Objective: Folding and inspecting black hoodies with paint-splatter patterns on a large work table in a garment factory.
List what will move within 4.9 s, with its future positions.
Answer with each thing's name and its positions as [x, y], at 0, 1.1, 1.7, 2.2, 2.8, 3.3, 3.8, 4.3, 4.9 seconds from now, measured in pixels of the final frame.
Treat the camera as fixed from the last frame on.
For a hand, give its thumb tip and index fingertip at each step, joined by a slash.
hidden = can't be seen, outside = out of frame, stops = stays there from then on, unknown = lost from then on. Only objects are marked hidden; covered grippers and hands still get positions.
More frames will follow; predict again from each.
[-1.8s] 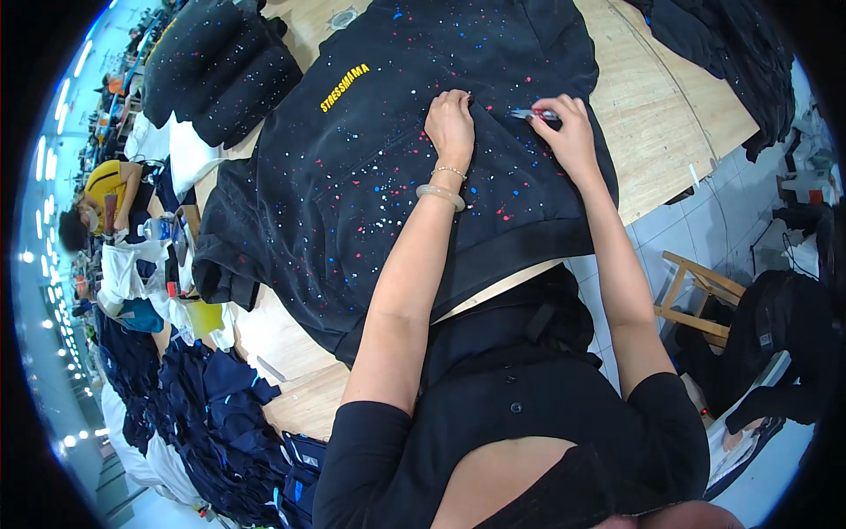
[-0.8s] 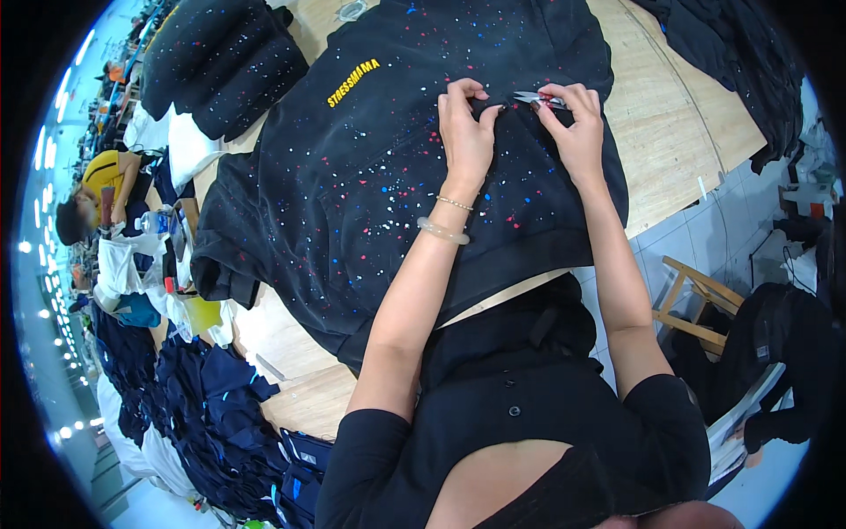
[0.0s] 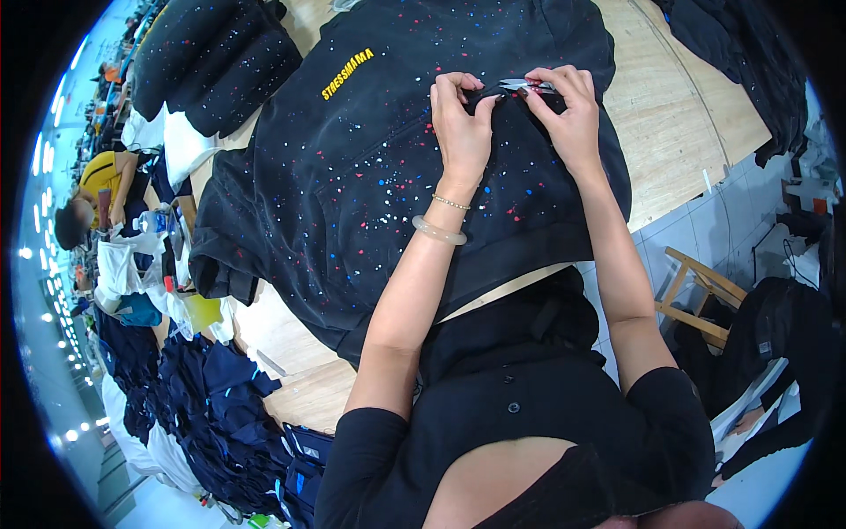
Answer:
black paint-splatter hoodie with yellow lettering: hidden [419, 151] [423, 161] [410, 175] [406, 179] [407, 182] [407, 186] [403, 191] [387, 191]
small metal thread snips: [526, 86] [544, 66] [578, 74] [599, 81] [688, 99] [589, 136] [336, 264] [333, 268] [412, 148]
right hand: [528, 94]/[532, 78] [543, 75]/[548, 64] [551, 87]/[533, 81] [587, 85]/[573, 74] [685, 102]/[686, 96] [512, 98]/[501, 90] [355, 258]/[352, 245] [352, 261]/[348, 247] [431, 144]/[428, 133]

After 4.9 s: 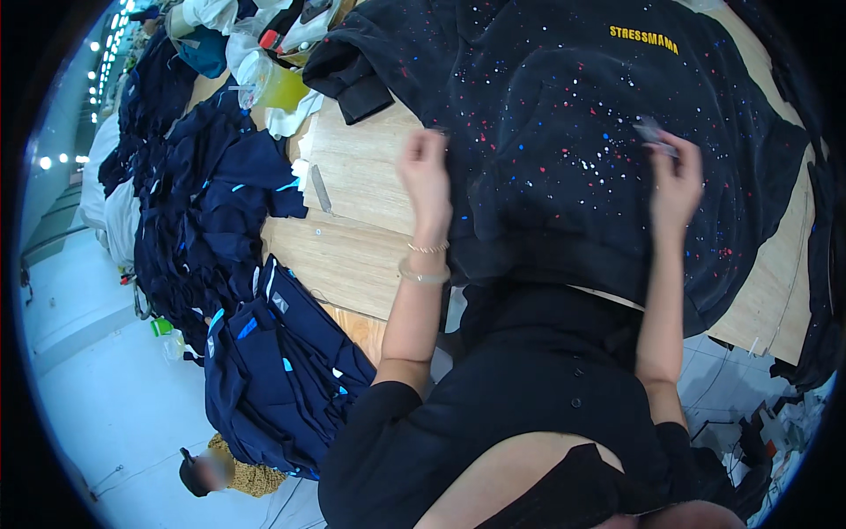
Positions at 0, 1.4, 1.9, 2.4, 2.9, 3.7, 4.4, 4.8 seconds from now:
black paint-splatter hoodie with yellow lettering: [595, 139] [618, 148] [608, 147] [626, 153] [601, 225] [608, 215] [630, 211] [615, 187]
small metal thread snips: [656, 138] [775, 280] stops
left hand: [430, 140]/[437, 141] [499, 237]/[493, 194] [522, 79]/[512, 105] [392, 74]/[409, 63] [383, 97]/[387, 87] [512, 31]/outside [566, 158]/[594, 147] outside
right hand: [664, 149]/[667, 139] [667, 278]/[680, 280] [749, 186]/[733, 198] [786, 241]/[787, 233] [753, 299]/[770, 307] [767, 282]/[771, 297] [814, 250]/[814, 251] [756, 175]/[767, 187]

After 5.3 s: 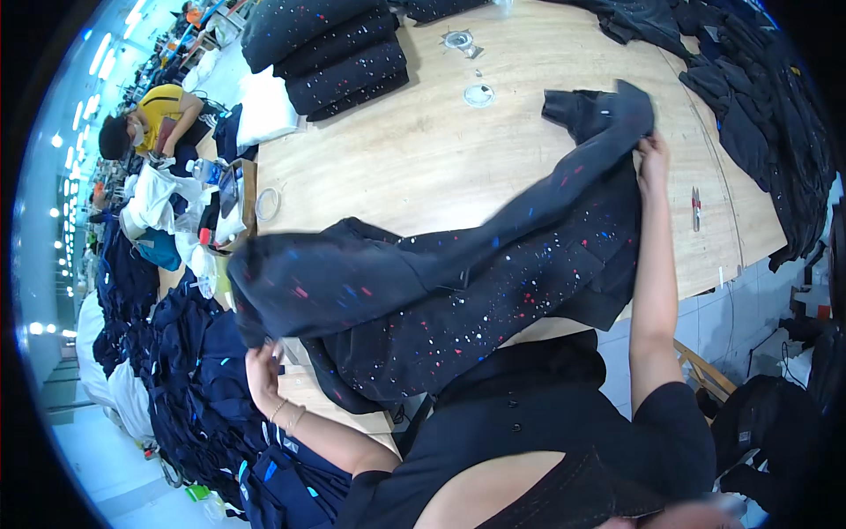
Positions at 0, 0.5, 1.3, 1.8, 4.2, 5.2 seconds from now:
black paint-splatter hoodie with yellow lettering: [463, 284] [465, 287] [479, 231] [460, 260] [455, 186] [488, 248]
left hand: [267, 349]/[266, 343] [539, 195]/[522, 169] [209, 169]/[208, 147] [278, 284]/[286, 273] [71, 119]/[69, 117] [357, 239]/[353, 237]
right hand: [637, 140]/[637, 120] [649, 181]/[652, 165] [741, 122]/[738, 103] [620, 249]/[614, 248] unknown

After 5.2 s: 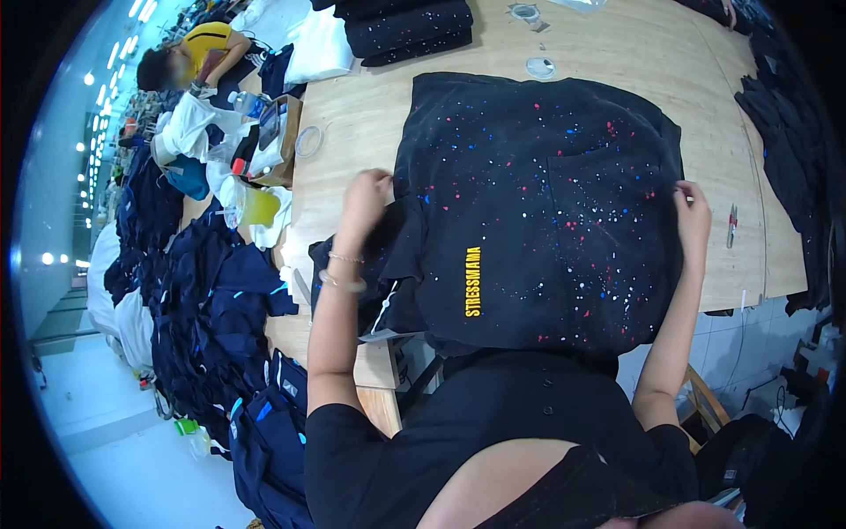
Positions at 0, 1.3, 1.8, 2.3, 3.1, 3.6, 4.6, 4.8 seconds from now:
black paint-splatter hoodie with yellow lettering: [529, 218] [531, 217] [535, 27] [551, 75] [530, 175] [516, 184] [490, 187] [491, 176]
left hand: [399, 187]/[394, 186] [354, 192]/[359, 194] unknown

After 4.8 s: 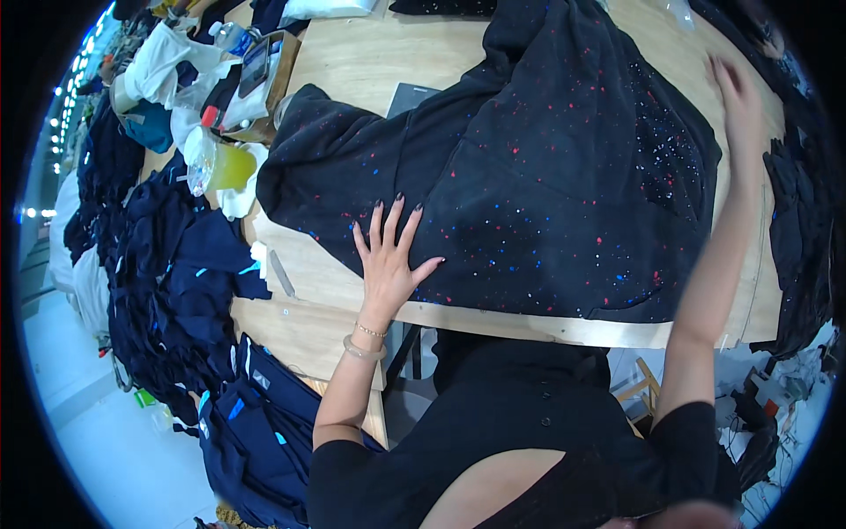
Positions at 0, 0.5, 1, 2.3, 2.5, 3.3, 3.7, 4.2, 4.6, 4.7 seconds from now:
black paint-splatter hoodie with yellow lettering: [529, 179] [514, 183] [540, 202] [576, 191] [585, 194] [596, 196] [606, 197] [560, 195] [527, 207] [522, 196]
left hand: [441, 259]/[420, 210] [433, 264]/[410, 217] [410, 273]/[444, 266] [578, 293]/[597, 242] [577, 292]/[595, 238] [595, 288]/[622, 248] [601, 299]/[622, 246] [302, 218]/[278, 198] [451, 211]/[467, 195] [503, 206]/[507, 199]
right hand: [716, 63]/[708, 54] [704, 48]/[693, 45] [737, 283]/[731, 271] [646, 143]/[660, 138] [622, 233]/[634, 237] [727, 269]/[730, 278] [755, 270]/[740, 262] [709, 289]/[703, 298] [644, 288]/[652, 258] [625, 296]/[619, 261]

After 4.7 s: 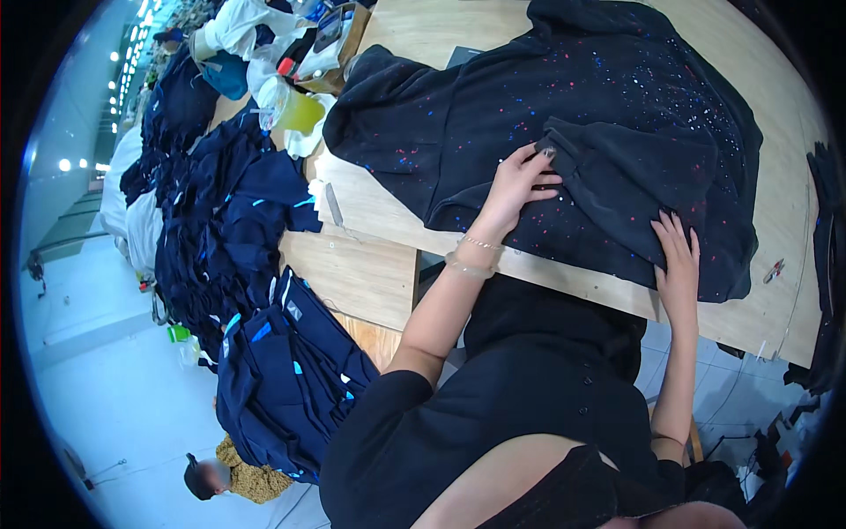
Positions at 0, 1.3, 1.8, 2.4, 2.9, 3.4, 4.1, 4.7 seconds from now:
black paint-splatter hoodie with yellow lettering: [562, 145] [592, 149] [594, 141] [615, 146] [594, 182] [594, 173] [593, 182] [560, 173]
left hand: [544, 152]/[550, 152] [588, 99]/[579, 81] [445, 125]/[430, 116] [479, 29]/[477, 26] [637, 121]/[623, 79] [448, 239]/[447, 222] [646, 280]/[667, 276] [637, 263]/[663, 253]
right hand: [664, 264]/[657, 222] [620, 283]/[621, 247] [635, 239]/[636, 227] [786, 157]/[783, 145] [751, 255]/[752, 262] [739, 262]/[749, 257] [743, 276]/[758, 258] [716, 220]/[733, 202]

